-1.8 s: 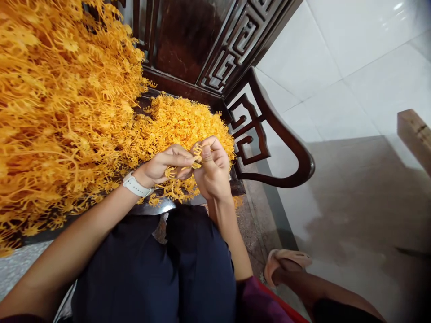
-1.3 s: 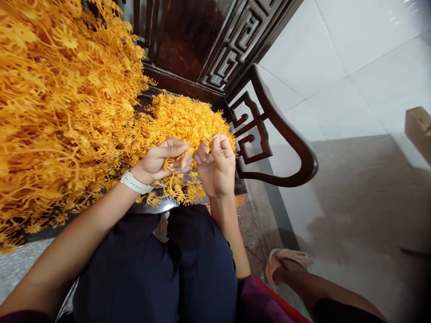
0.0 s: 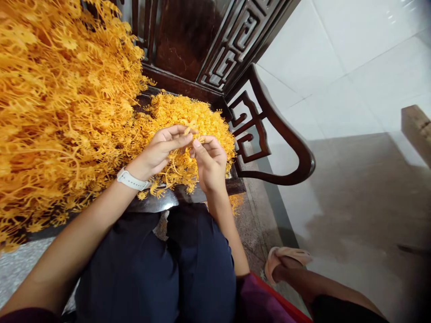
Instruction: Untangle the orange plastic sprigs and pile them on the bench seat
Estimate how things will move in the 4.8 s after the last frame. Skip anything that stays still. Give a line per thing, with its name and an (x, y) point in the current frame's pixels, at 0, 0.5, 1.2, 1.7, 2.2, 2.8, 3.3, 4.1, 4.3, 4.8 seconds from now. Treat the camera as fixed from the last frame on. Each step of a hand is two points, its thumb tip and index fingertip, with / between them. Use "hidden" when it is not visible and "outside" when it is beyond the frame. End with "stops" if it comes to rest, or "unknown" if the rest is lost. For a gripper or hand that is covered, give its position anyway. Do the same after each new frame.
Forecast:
orange plastic flower sprig: (189, 148) (191, 151) (193, 156) (171, 156) (179, 154) (194, 151) (192, 159) (188, 178) stops
left hand: (194, 135)/(190, 137) (196, 141)/(188, 149) (195, 148)/(187, 155) (176, 122)/(180, 131) (190, 133)/(188, 136) (197, 142)/(195, 135) (197, 144)/(198, 134) (187, 136)/(173, 130) (181, 123)/(171, 119) (180, 127)/(182, 113)
right hand: (194, 141)/(197, 143) (203, 141)/(199, 150) (207, 147)/(203, 158) (211, 143)/(208, 148) (185, 148)/(187, 138) (198, 142)/(199, 145) (199, 140)/(196, 140) (204, 144)/(200, 153) (203, 139)/(200, 148) (203, 139)/(201, 149)

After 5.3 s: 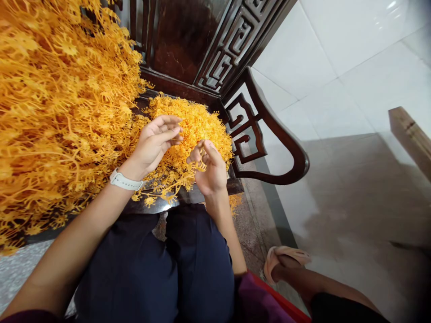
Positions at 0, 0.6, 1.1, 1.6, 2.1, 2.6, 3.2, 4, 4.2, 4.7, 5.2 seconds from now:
orange plastic flower sprig: (185, 176) (184, 159) (182, 162) (181, 162) (185, 162) (187, 162) (184, 164) (193, 161) (192, 165) (187, 174) (187, 166)
left hand: (182, 133)/(180, 122) (195, 143)/(189, 145) (193, 142)/(184, 150) (188, 135)/(179, 141) (192, 148)/(183, 147) (197, 154)/(184, 153) (190, 138)/(181, 143) (197, 140)/(189, 144) (195, 139)/(186, 142) (188, 134)/(180, 136) (193, 137)/(183, 147)
right hand: (204, 140)/(201, 149) (197, 146)/(202, 143) (192, 150)/(192, 147) (186, 147)/(188, 146) (186, 147)/(187, 151) (188, 149)/(192, 152) (190, 145)/(194, 150) (193, 144)/(197, 147) (192, 144)/(193, 148) (193, 146)/(190, 145) (188, 148)/(186, 152)

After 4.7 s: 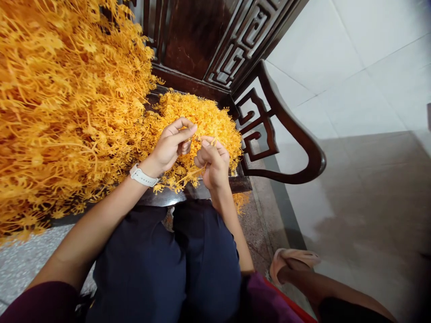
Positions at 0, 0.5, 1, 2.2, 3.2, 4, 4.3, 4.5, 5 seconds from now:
orange plastic flower sprig: (197, 169) (197, 160) (190, 166) (202, 181) (256, 163) (257, 174) (261, 169) (253, 159) (275, 101)
left hand: (198, 129)/(191, 131) (204, 132)/(193, 142) (174, 103)/(176, 122) (194, 127)/(197, 127) (196, 137)/(192, 144) (184, 173)/(185, 167) (216, 169)/(213, 150) (248, 156)/(236, 140) (296, 37)/(262, 83)
right hand: (203, 140)/(201, 140) (198, 142)/(196, 147) (190, 149)/(189, 152) (258, 146)/(244, 147) (263, 146)/(254, 163) (314, 149)/(300, 155) (322, 146)/(307, 146) (333, 150)/(292, 143) (274, 169)/(256, 166)

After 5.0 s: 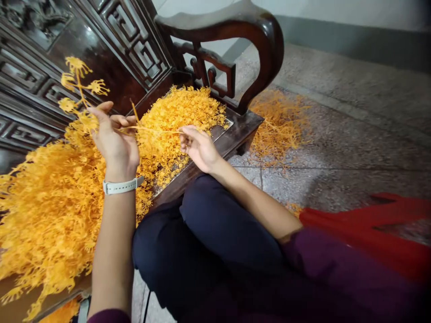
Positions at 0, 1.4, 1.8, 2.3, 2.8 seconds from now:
orange plastic flower sprig: (111, 121) (162, 139) (162, 141) (173, 143) (168, 139)
left hand: (79, 105)/(118, 104) (166, 139)/(165, 146) (162, 140)/(160, 145) (159, 151)/(166, 142) (159, 147)/(162, 143)
right hand: (183, 127)/(182, 132) (182, 137)/(186, 138) (186, 135)/(190, 142) (182, 133)/(187, 139) (206, 124)/(212, 127)

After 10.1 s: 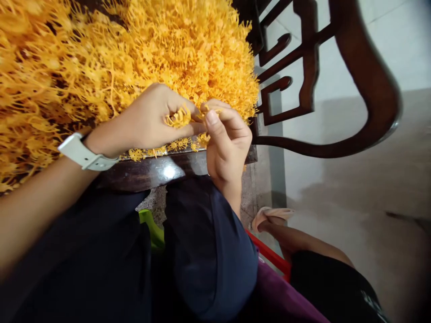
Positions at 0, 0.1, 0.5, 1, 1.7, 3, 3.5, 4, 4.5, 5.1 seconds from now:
orange plastic flower sprig: (194, 120) (195, 124) (183, 118) (174, 131) (122, 107) (123, 88) hidden hidden hidden hidden
left hand: (201, 134)/(190, 134) (200, 135)/(191, 137) (188, 131)/(177, 136) (183, 138)/(158, 136) (167, 79)/(130, 95) (175, 68)/(143, 88) unknown
right hand: (208, 116)/(203, 117) (212, 112)/(205, 116) (212, 112)/(206, 115) (203, 128)/(198, 134) (229, 110)/(216, 110) (168, 143)/(172, 124) (235, 108)/(233, 118) (220, 114)/(214, 95) (318, 105)/(304, 62) unknown

